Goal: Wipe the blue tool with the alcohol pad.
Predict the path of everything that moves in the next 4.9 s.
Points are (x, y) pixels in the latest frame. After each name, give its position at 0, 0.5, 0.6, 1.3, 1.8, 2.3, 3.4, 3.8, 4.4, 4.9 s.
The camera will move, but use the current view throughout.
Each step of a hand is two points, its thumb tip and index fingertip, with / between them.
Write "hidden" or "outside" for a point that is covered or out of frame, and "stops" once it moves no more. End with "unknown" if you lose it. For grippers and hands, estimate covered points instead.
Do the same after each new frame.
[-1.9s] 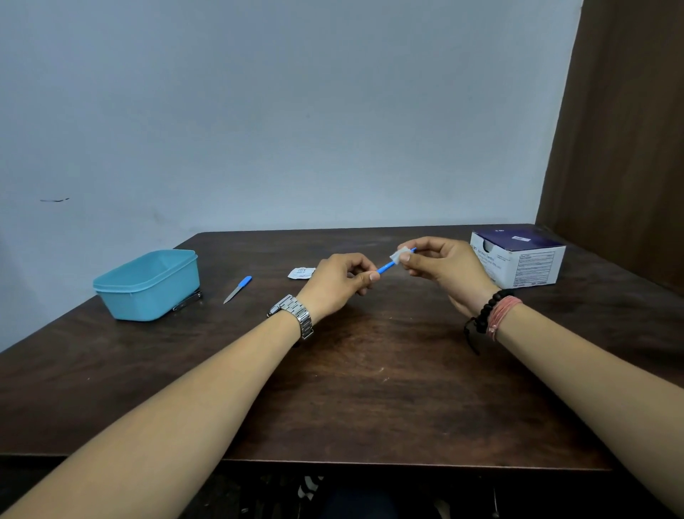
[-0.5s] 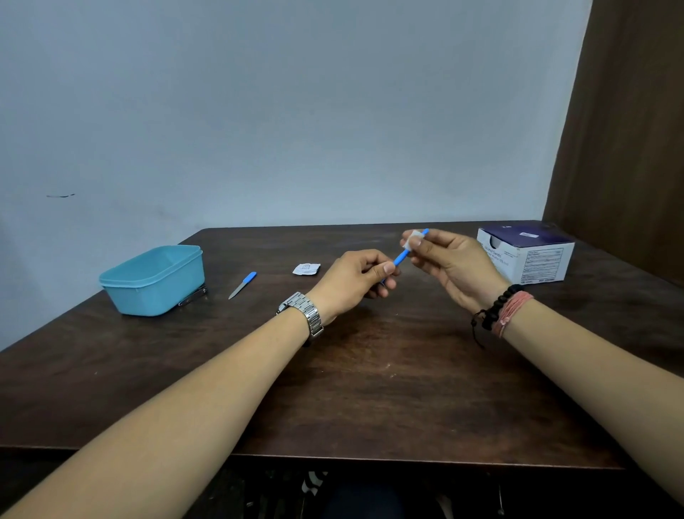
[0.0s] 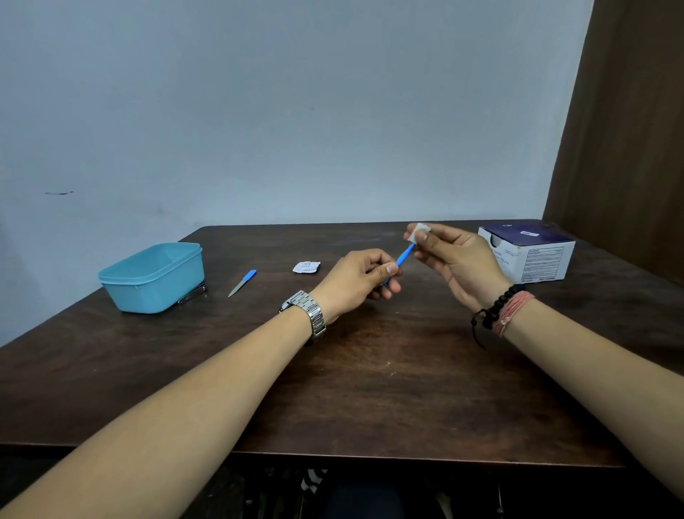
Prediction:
blue cuticle pusher: (407, 251) (407, 250) (409, 252) (408, 252) (406, 251) (408, 245) (378, 246) (374, 244) (380, 252) (369, 245)
white alcohol pad: (420, 232) (418, 231) (424, 228) (420, 231) (405, 246) (407, 241) (384, 275) (386, 271) (394, 261) (380, 275)
left hand: (394, 263)/(399, 274) (393, 265)/(396, 273) (396, 266)/(397, 274) (397, 266)/(400, 273) (396, 265)/(399, 273) (395, 261)/(399, 272) (379, 228)/(389, 228) (372, 226)/(370, 225) (377, 235)/(379, 232) (369, 224)/(364, 226)
right hand: (420, 232)/(410, 228) (420, 230)/(410, 228) (429, 226)/(416, 223) (421, 228)/(411, 227) (404, 246)/(397, 245) (408, 242)/(400, 240) (380, 276)/(378, 281) (382, 272)/(382, 280) (395, 262)/(388, 266) (381, 276)/(375, 280)

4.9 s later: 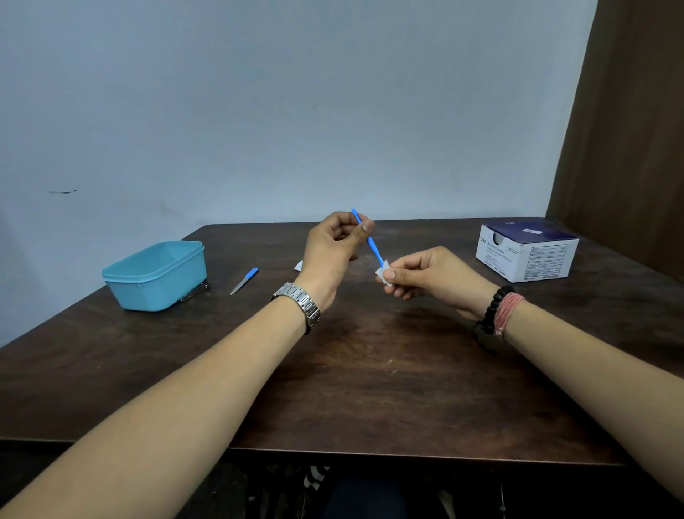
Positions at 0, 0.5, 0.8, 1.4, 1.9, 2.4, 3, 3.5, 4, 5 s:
blue cuticle pusher: (371, 243) (379, 251) (385, 256) (382, 253) (377, 246) (389, 262) (364, 234) (386, 256) (391, 261) (412, 252)
white alcohol pad: (383, 273) (392, 259) (385, 271) (394, 260) (385, 271) (388, 266) (386, 279) (384, 268) (391, 263) (417, 234)
left hand: (371, 222)/(366, 223) (379, 230)/(375, 231) (387, 235)/(384, 233) (382, 231)/(381, 232) (378, 225)/(373, 225) (393, 242)/(392, 240) (361, 211)/(358, 214) (388, 234)/(387, 234) (395, 240)/(391, 244) (402, 279)/(401, 279)
right hand: (383, 274)/(377, 278) (394, 260)/(387, 264) (384, 269)/(378, 277) (394, 260)/(387, 266) (385, 271)/(379, 278) (386, 265)/(380, 275) (384, 281)/(379, 289) (385, 267)/(376, 272) (386, 269)/(386, 276) (416, 232)/(407, 241)

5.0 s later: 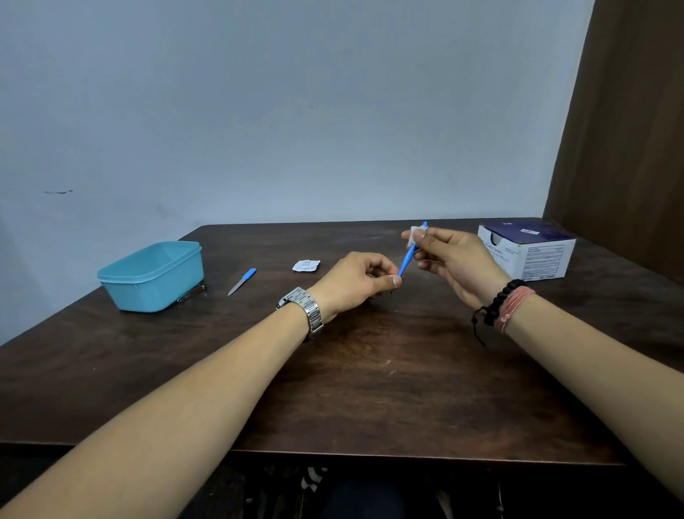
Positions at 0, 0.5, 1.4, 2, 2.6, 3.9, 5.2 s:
blue cuticle pusher: (410, 253) (411, 256) (395, 284) (370, 249) (373, 255) (372, 249) (399, 258)
white alcohol pad: (415, 234) (420, 229) (388, 266) (384, 279) (387, 265) (383, 276) (401, 248)
left hand: (400, 279)/(399, 279) (397, 284)/(397, 282) (389, 240)/(400, 241) (357, 218)/(368, 220) (359, 221)/(371, 223) (362, 217)/(371, 219) (393, 241)/(400, 239)
right hand: (414, 232)/(405, 242) (424, 222)/(410, 229) (383, 264)/(376, 276) (378, 275)/(375, 288) (386, 264)/(375, 271) (381, 273)/(373, 287) (393, 253)/(384, 253)

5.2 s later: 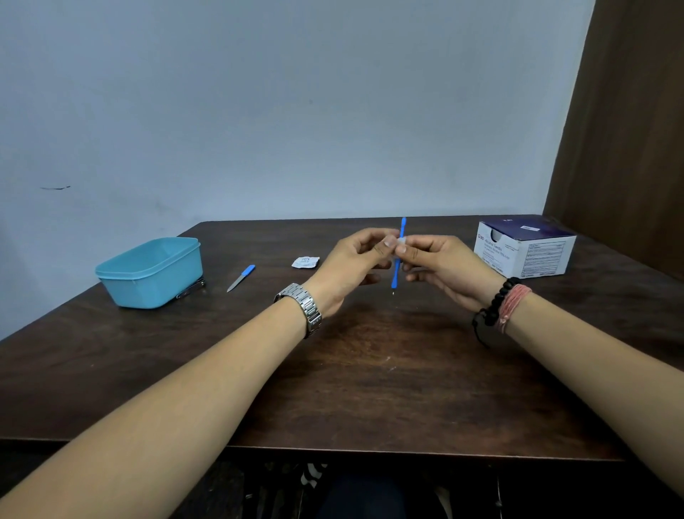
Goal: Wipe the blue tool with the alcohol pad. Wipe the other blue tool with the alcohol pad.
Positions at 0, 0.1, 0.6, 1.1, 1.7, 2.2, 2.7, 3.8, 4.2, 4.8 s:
blue cuticle pusher: (399, 255) (403, 250) (405, 248) (404, 247) (407, 240) (412, 237) (391, 258) (391, 254) (381, 242) (293, 195)
white alcohol pad: (401, 244) (405, 240) (419, 223) (416, 227) (406, 238) (414, 228) (389, 258) (389, 263) (387, 266) (387, 269)
left hand: (394, 237)/(400, 235) (401, 252)/(402, 247) (400, 263)/(404, 268) (392, 256)/(407, 266) (395, 254)/(406, 265) (401, 255)/(409, 273) (392, 236)/(401, 241) (391, 233)/(398, 237) (378, 221)/(386, 224) (289, 175)/(301, 180)
right hand: (393, 249)/(384, 249) (400, 243)/(390, 241) (417, 223)/(408, 223) (413, 225)/(402, 227) (405, 235)/(394, 238) (411, 227)/(400, 230) (384, 260)/(380, 269) (386, 259)/(378, 268) (382, 263)/(375, 272) (382, 264)/(378, 276)

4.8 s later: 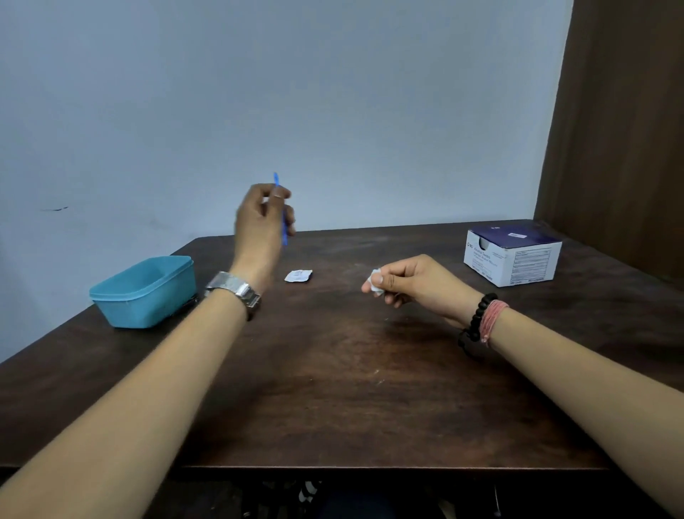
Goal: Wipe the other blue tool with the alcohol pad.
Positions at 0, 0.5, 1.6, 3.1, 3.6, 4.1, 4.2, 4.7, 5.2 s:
blue cuticle pusher: (281, 212) (153, 243) hidden hidden hidden hidden hidden hidden hidden
blue-handled metal nail file: (235, 294) (235, 294) (235, 294) (350, 259) (363, 277) (367, 298) (369, 295) (378, 289) (377, 286)
white alcohol pad: (375, 281) (372, 280) (376, 278) (379, 277) (385, 282) (387, 275) (388, 277) (384, 282) (398, 274)
left hand: (276, 193)/(288, 198) (155, 250)/(153, 251) (229, 261)/(228, 262) (350, 261)/(348, 238) (368, 281)/(363, 269) (364, 291)/(364, 292) (365, 291)/(365, 289) (376, 286)/(374, 275) (372, 283)/(370, 273)
right hand: (370, 277)/(366, 289) (369, 280)/(366, 291) (372, 276)/(366, 284) (378, 276)/(371, 275) (384, 280)/(385, 280) (388, 274)/(388, 274) (385, 273)/(388, 273) (384, 278)/(387, 278) (398, 268)/(402, 272)

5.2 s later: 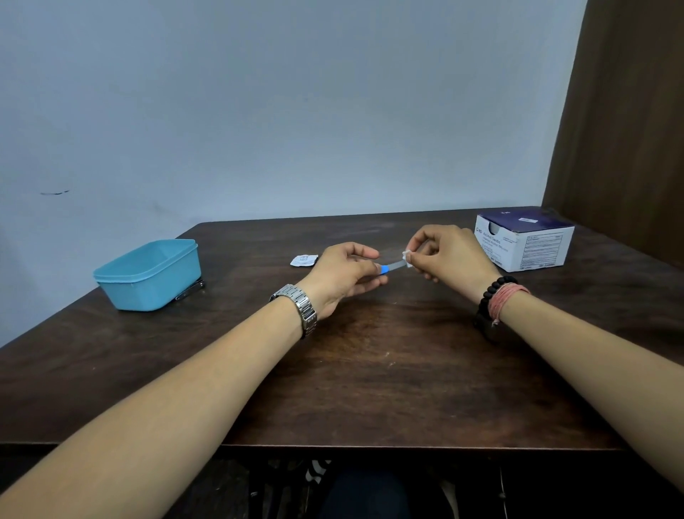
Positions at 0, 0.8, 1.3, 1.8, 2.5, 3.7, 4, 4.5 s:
white alcohol pad: (407, 258) (402, 254) (420, 246) (417, 250) (419, 248) (406, 257) (413, 242) (415, 247)
right hand: (407, 252)/(411, 256) (404, 250)/(410, 252) (418, 240)/(424, 243) (417, 245)/(422, 248) (419, 241)/(425, 245) (405, 254)/(410, 255) (412, 237)/(419, 239) (415, 242)/(419, 245)

